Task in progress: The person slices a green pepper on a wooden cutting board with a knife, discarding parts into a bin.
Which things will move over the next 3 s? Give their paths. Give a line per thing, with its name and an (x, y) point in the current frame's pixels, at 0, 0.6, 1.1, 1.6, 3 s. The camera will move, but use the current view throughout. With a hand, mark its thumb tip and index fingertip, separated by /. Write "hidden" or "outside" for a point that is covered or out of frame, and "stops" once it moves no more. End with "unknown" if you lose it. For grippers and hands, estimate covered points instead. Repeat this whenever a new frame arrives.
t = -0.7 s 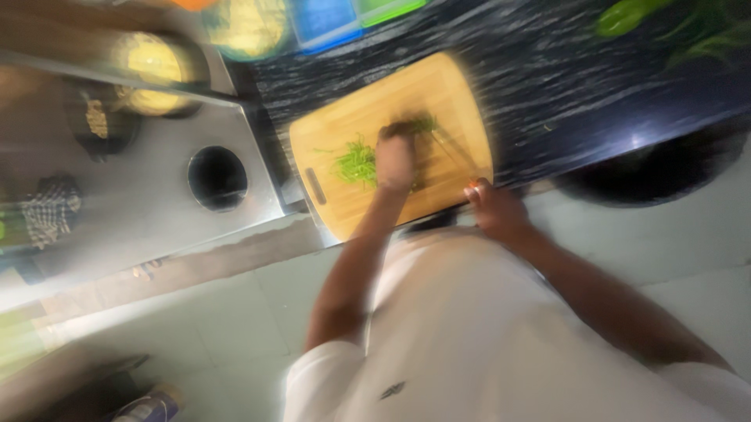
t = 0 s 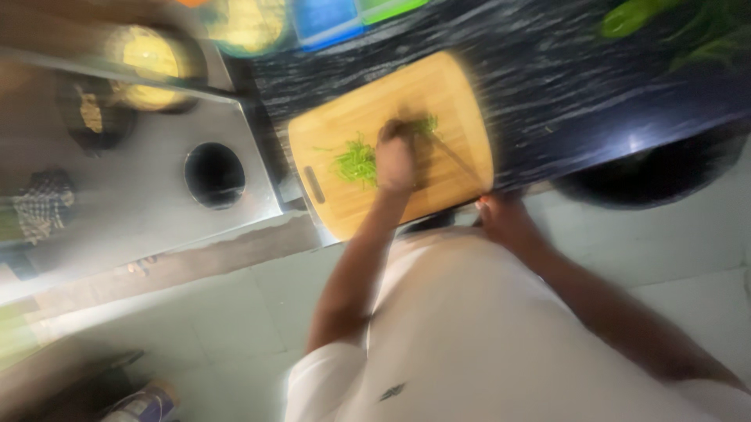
knife with orange handle: (466, 170) (453, 156) (463, 170) (435, 149) (464, 173)
right hand: (480, 203)/(482, 203) (465, 196)/(460, 185) (478, 200)/(481, 196) (462, 194)/(456, 182) (484, 207)/(487, 202)

